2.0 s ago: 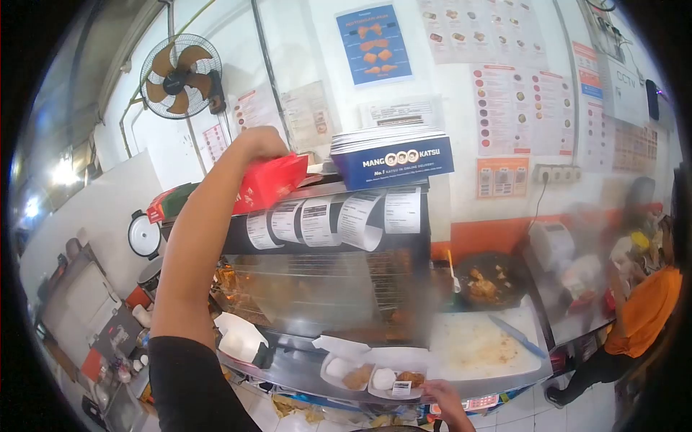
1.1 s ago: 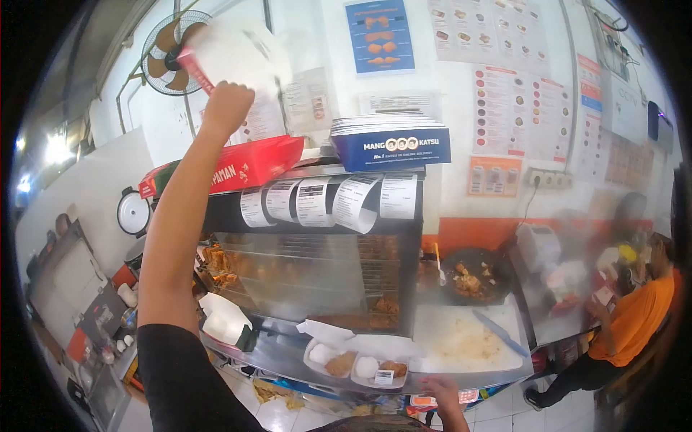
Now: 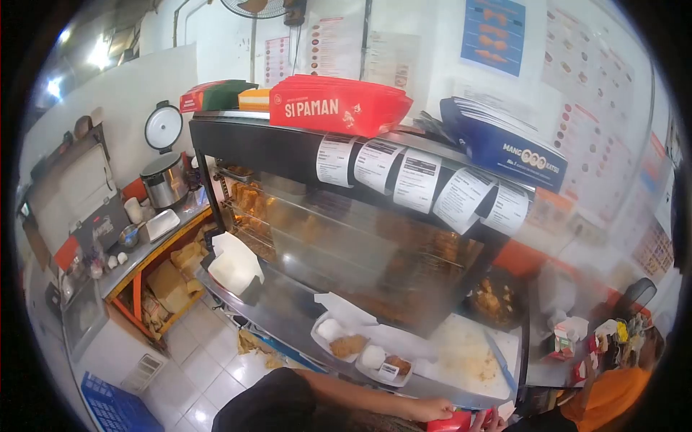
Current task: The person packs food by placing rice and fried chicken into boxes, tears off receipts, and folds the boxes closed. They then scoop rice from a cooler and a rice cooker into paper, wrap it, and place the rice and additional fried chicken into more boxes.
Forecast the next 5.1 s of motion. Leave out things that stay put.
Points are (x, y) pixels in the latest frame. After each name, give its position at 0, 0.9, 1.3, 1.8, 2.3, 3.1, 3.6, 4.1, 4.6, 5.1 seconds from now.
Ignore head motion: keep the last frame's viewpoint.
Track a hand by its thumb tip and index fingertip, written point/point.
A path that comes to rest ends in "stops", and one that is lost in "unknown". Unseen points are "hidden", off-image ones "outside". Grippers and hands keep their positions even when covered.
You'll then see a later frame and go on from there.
red takeaway box: (460, 420) (488, 383) (500, 405) (505, 376) (503, 380) (461, 381) (285, 309) (290, 305) stops
left hand: (452, 416)/(450, 416) (471, 393)/(479, 394) (485, 400)/(498, 384) (503, 370)/(512, 366) (523, 381)/(525, 374) (444, 351)/(458, 340) (263, 308)/(255, 309) (559, 99)/(543, 90) (508, 116)/(493, 119) (523, 121)/(509, 125)
right hand: (483, 416)/(497, 415) (499, 417)/(506, 409) (503, 418)/(524, 399) (474, 424)/(500, 411) (528, 398)/(527, 394) (494, 389)/(507, 375) (479, 380)/(484, 370) (485, 379)/(489, 371) (496, 415)/(499, 407) (494, 413)/(496, 404)

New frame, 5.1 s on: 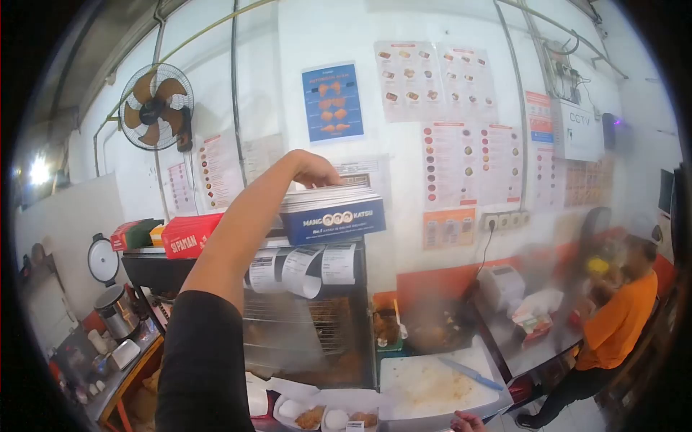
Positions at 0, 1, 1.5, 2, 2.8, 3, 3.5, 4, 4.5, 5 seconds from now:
blue takeaway box: hidden hidden hidden (334, 173) outside outside outside outside outside outside
left hand: (342, 184)/(339, 191) (367, 184)/(363, 197) (364, 189)/(362, 197) (349, 156)/(343, 153) outside outside outside outside outside outside
right hand: (459, 423)/(460, 415) (484, 416)/(482, 412) (483, 420)/(485, 415) (484, 423)/(485, 418) outside outside outside outside outside outside

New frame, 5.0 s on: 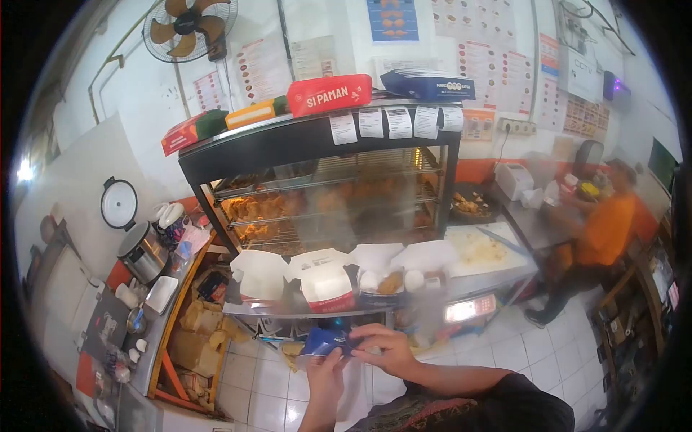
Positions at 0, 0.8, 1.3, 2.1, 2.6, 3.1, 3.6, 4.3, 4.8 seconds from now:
blue takeaway box: (333, 351) (342, 367) (293, 328) (303, 349) (198, 386) (152, 401) (132, 396) (135, 371) (153, 341)
wrapped rice ball: (134, 355) (134, 355) (134, 355) (134, 355) (134, 355) (134, 355) (134, 355) (138, 364) (162, 359)
left hand: (335, 349)/(331, 338) (325, 351)/(326, 339) (269, 339)/(269, 342) (299, 378)/(295, 377) (198, 404)/(198, 397) (163, 416)/(164, 417) (143, 411)/(146, 412) (137, 384)/(136, 384) (152, 361)/(157, 359)
right hand: (356, 356)/(359, 348) (357, 362)/(357, 351) (405, 316)/(404, 311) (332, 345)/(325, 332) (213, 365)/(210, 358) (151, 342)/(151, 340) (132, 346)/(136, 344) (132, 363)/(133, 351) (140, 345)/(141, 336)

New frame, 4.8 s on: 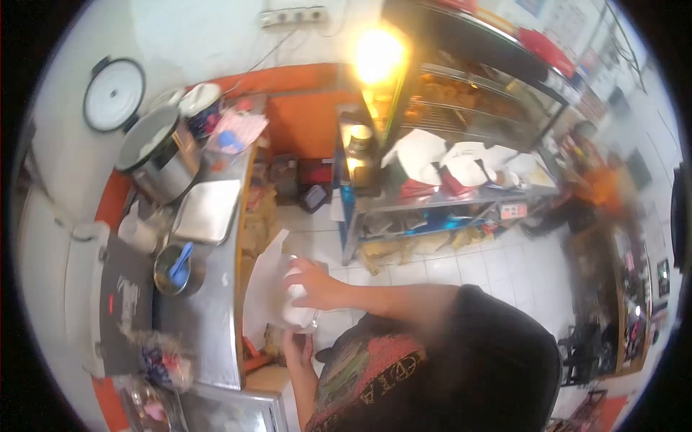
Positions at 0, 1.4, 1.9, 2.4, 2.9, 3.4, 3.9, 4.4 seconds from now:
blue takeaway box: (283, 289) (470, 235) (516, 211) (556, 186) (533, 165) (539, 159) stops
wrapped rice ball: (296, 313) (460, 246) (494, 225) (550, 192) (528, 171) (537, 163) stops
wrapped rice ball: (297, 292) (461, 178) stops
left hand: (294, 326)/(294, 317) (463, 249)/(458, 243) (499, 224)/(493, 219) (553, 186)/(545, 184) (539, 183)/(534, 182) (494, 259)/(485, 260) (466, 264)/(455, 267) (415, 313)/(414, 317)
right hand: (297, 309)/(286, 289) (512, 209)/(509, 208) (548, 201)/(535, 199) (562, 184)/(556, 181) (545, 167)/(541, 167) (547, 172)/(546, 172) (490, 173)/(487, 167) (385, 181)/(377, 177)

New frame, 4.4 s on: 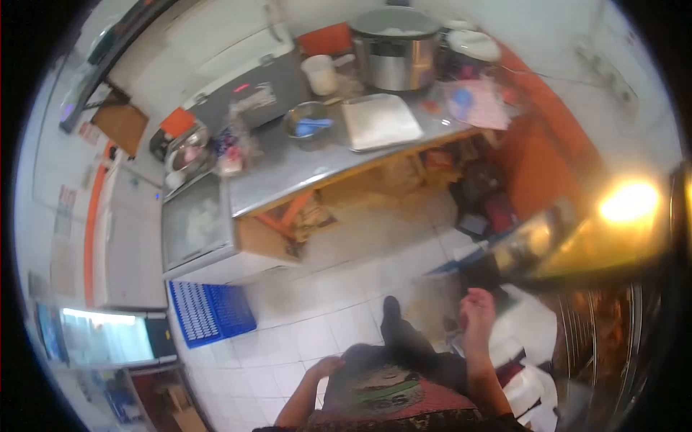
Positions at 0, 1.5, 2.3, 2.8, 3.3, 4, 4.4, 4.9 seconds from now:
clear plastic glove: hidden (384, 221) outside outside outside outside outside outside
left hand: (343, 365)/(342, 364) (335, 232)/(335, 228) outside outside outside outside outside outside
right hand: (466, 303)/(469, 291) (391, 258)/(439, 238) outside outside outside outside stops

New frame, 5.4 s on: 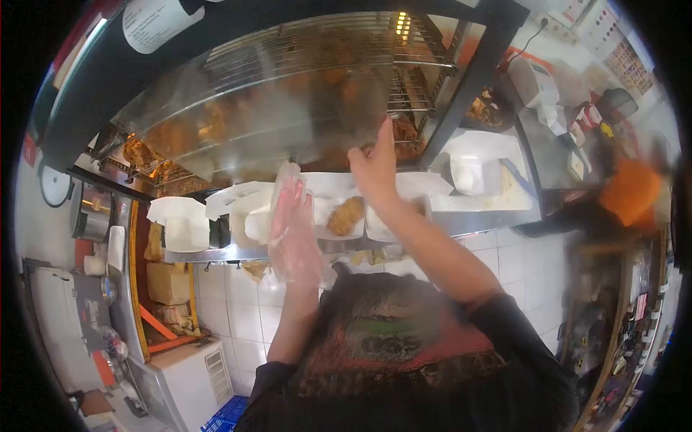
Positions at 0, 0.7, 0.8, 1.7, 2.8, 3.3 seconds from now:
clear plastic glove: (294, 227) (284, 33) (284, 35) (286, 71) (505, 205) (536, 213)
sliding glass door: (314, 108) (165, 116) (165, 116) (165, 116) hidden hidden
fried chicken cutlet: hidden hidden hidden (346, 48) (522, 192) (534, 179)
left hand: (290, 221)/(284, 185) (306, 32)/(291, 31) (297, 36)/(283, 35) (337, 56)/(322, 46) (517, 200)/(514, 198) (540, 215)/(548, 204)
right hand: (353, 148)/(384, 115) (421, 245)/(411, 226) (441, 257)/(432, 239) (485, 242)/(478, 233) (555, 324)/(552, 318) (569, 308)/(562, 306)

